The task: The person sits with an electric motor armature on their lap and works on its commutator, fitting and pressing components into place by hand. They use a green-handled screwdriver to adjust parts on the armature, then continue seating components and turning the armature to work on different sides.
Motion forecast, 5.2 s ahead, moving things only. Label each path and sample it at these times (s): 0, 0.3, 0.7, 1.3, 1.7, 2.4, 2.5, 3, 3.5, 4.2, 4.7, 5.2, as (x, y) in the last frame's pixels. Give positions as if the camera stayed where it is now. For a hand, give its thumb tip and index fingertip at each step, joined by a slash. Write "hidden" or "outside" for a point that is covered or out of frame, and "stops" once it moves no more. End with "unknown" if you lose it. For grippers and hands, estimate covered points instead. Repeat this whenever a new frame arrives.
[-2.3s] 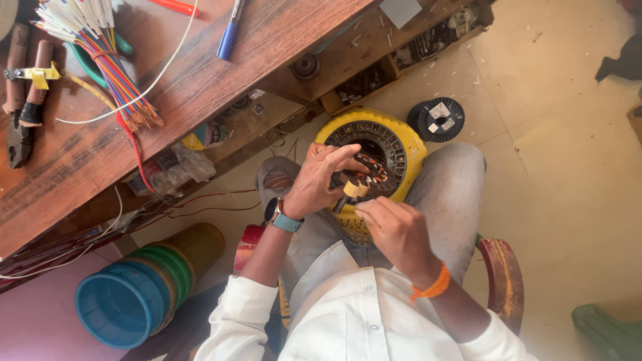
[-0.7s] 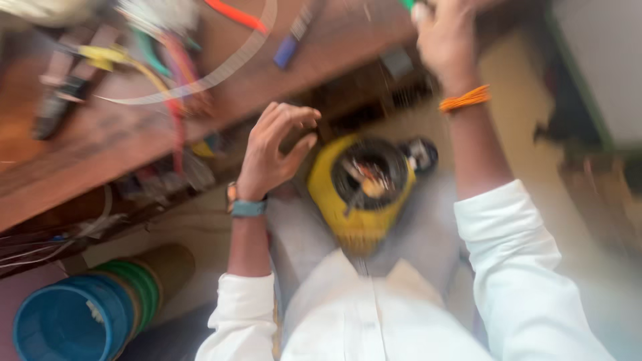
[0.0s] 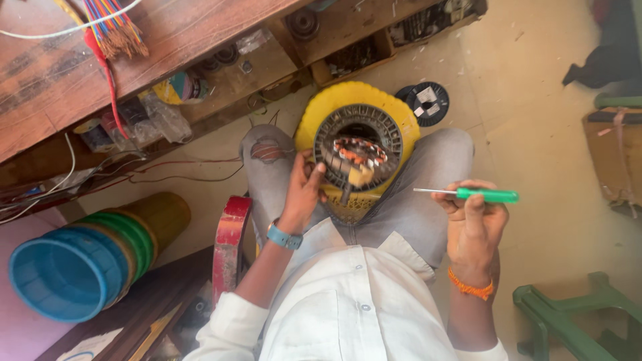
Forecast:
copper-wound motor armature with shaft: (356, 162) (357, 174) (357, 182) (358, 184) (357, 184) (359, 183) (359, 182) (360, 182) (360, 182) (366, 181) (371, 175) (372, 174)
green-handled screwdriver: (469, 195) (453, 203) (424, 218) (414, 222) (404, 234) (404, 226) (402, 226) (396, 214) (381, 216) (398, 212) (388, 193) (429, 191)
left hand: (324, 162)/(317, 147) (336, 204)/(327, 171) (343, 195)/(346, 179) (363, 220)/(358, 206) (354, 241)/(352, 212) (351, 238)/(351, 209) (350, 238)/(351, 209) (346, 239)/(351, 209) (347, 252)/(327, 198) (354, 246)/(345, 197) (362, 249)/(352, 193) (360, 242)/(358, 191)
right hand: (476, 198)/(465, 186) (453, 210)/(446, 191) (413, 221)/(426, 206) (400, 223)/(406, 211) (387, 228)/(399, 216) (390, 225)/(400, 212) (386, 223)/(395, 210) (379, 211)/(385, 195) (376, 213)/(372, 199) (384, 209)/(388, 195) (378, 190)/(377, 176) (414, 191)/(422, 180)

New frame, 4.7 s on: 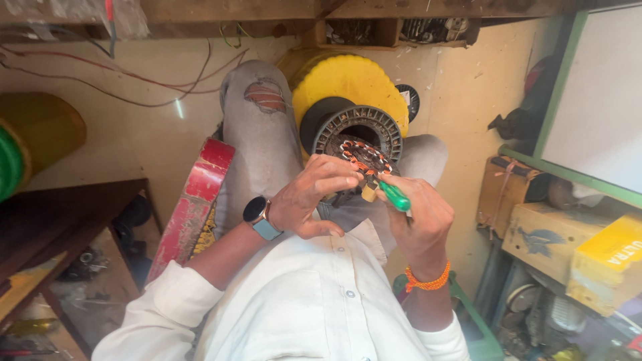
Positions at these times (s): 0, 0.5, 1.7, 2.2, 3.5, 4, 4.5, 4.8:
copper-wound motor armature with shaft: (365, 165) (367, 165) (372, 162) (364, 166) (363, 162) (353, 149) (353, 149) (364, 127)
green-handled screwdriver: (390, 192) (418, 198) (415, 195) (402, 197) (412, 183) outside hidden hidden
left hand: (342, 238)/(352, 181) (343, 231)/(359, 181) (351, 195)/(377, 169) (354, 199)/(369, 174) (345, 199)/(361, 157) (297, 131)/(290, 104) (309, 119)/(308, 105) (339, 86)/(341, 69)
right hand: (378, 185)/(386, 173) (404, 194)/(413, 185) (397, 189)/(407, 177) (389, 194)/(397, 182) (401, 183)/(408, 172) outside (427, 128)/(417, 121) (385, 162)/(383, 151)

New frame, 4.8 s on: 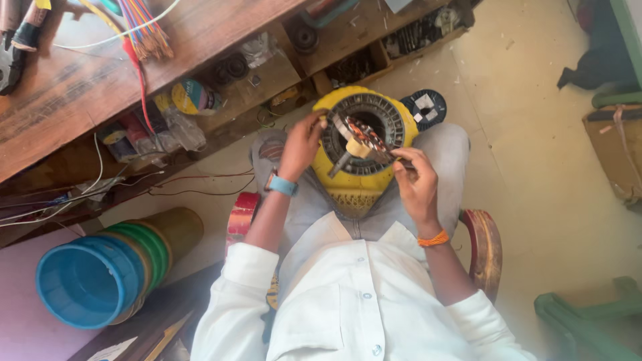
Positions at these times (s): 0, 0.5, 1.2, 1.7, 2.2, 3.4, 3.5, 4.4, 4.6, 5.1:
left hand: (328, 117)/(328, 104) (334, 115)/(331, 97) (351, 175)/(354, 166) (356, 161)/(354, 152) (357, 151)/(355, 145) (354, 139)/(339, 114) (354, 138)/(357, 107) (341, 130)/(374, 114) (344, 146)/(366, 99) (330, 154)/(334, 151)
right hand: (395, 162)/(393, 154) (353, 174)/(356, 148) (363, 185)/(364, 184) (375, 167)/(378, 165) (370, 151)/(375, 149) (388, 133)/(388, 131) (387, 133)/(388, 130) (387, 157)/(383, 155) (392, 141)/(387, 146) (365, 181)/(357, 174)

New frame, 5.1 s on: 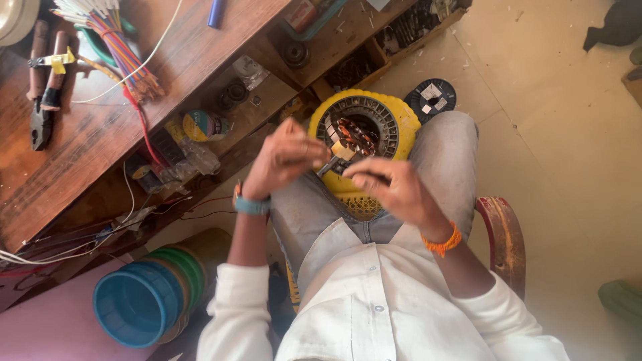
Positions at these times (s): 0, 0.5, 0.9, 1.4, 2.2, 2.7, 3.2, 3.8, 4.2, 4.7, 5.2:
copper-wound motor armature with shaft: (350, 140) (350, 140) (350, 140) (350, 140) (351, 145) (351, 144) (351, 143) (356, 141) (358, 134) stops
left hand: (323, 160)/(327, 157) (351, 219)/(355, 214) (356, 218)/(350, 202) (330, 190)/(329, 185) (317, 130)/(358, 135) (326, 128)/(357, 140) (328, 122)/(358, 135) (324, 105)/(347, 105) (338, 183)/(343, 173) (347, 147)/(348, 143) (355, 143)/(350, 141)
right hand: (357, 182)/(350, 176) (366, 183)/(349, 178) (361, 168)/(351, 173) (366, 161)/(357, 164) (380, 126)/(369, 130) (368, 175)/(370, 170) (337, 186)/(339, 184) (343, 184)/(336, 179) (337, 189)/(336, 185) (357, 113)/(359, 112) (398, 121)/(398, 120)

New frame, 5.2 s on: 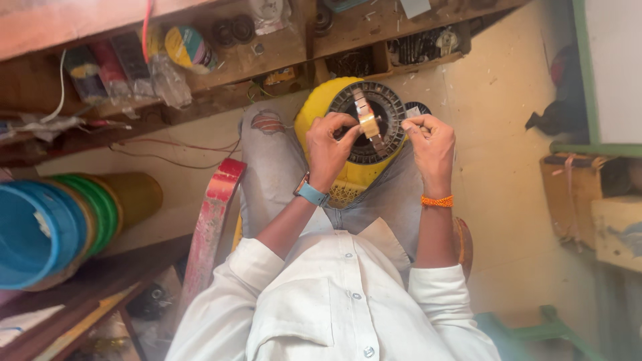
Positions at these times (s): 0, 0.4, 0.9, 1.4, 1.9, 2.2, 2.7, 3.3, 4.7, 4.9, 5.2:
left hand: (360, 130)/(354, 127) (345, 138)/(378, 106) (337, 129)/(393, 95) (349, 130)/(385, 105) (335, 155)/(346, 147) (352, 135)/(348, 134) (357, 128)/(349, 130) (346, 134)/(403, 103) (348, 139)/(348, 133) (350, 117)/(351, 118) (352, 128)/(347, 128)
right hand: (404, 124)/(403, 124) (393, 137)/(391, 138) (373, 157)/(372, 154) (348, 153)/(349, 146) (343, 173)/(340, 169) (370, 116)/(370, 116) (392, 123)/(390, 124) (388, 144)/(388, 146) (360, 152)/(358, 148) (382, 102)/(381, 98) (396, 112)/(393, 110)

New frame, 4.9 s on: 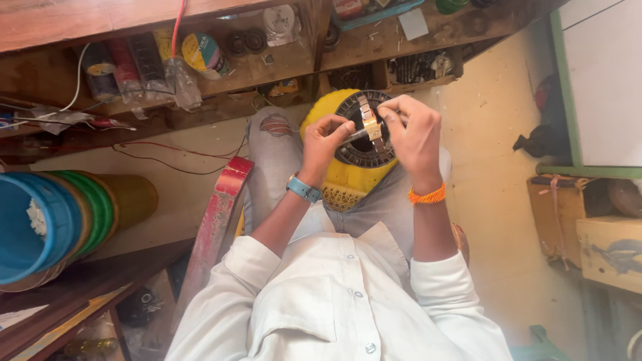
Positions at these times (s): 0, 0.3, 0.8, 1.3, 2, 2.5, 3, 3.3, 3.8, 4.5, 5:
copper-wound motor armature with shaft: (372, 125) (371, 126) (370, 129) (369, 135) (360, 136) (364, 138) (363, 135) (366, 134) (371, 138) (370, 131) (364, 118)
left hand: (355, 125)/(355, 126) (356, 136)/(352, 136) (360, 132)/(351, 121) (345, 126)/(380, 114) (342, 132)/(379, 118) (351, 137)/(377, 137) (356, 139)/(374, 136) (357, 143)/(377, 137) (358, 145)/(381, 138) (331, 150)/(348, 148) (357, 139)/(360, 136)
right hand: (387, 110)/(385, 107) (398, 123)/(395, 121) (393, 133)/(391, 132) (392, 146)/(387, 147) (373, 161)/(374, 157) (404, 158)/(398, 153) (372, 156)/(373, 151) (373, 158)/(373, 152) (356, 159)/(356, 153) (357, 177)/(350, 159) (368, 126)/(366, 120)

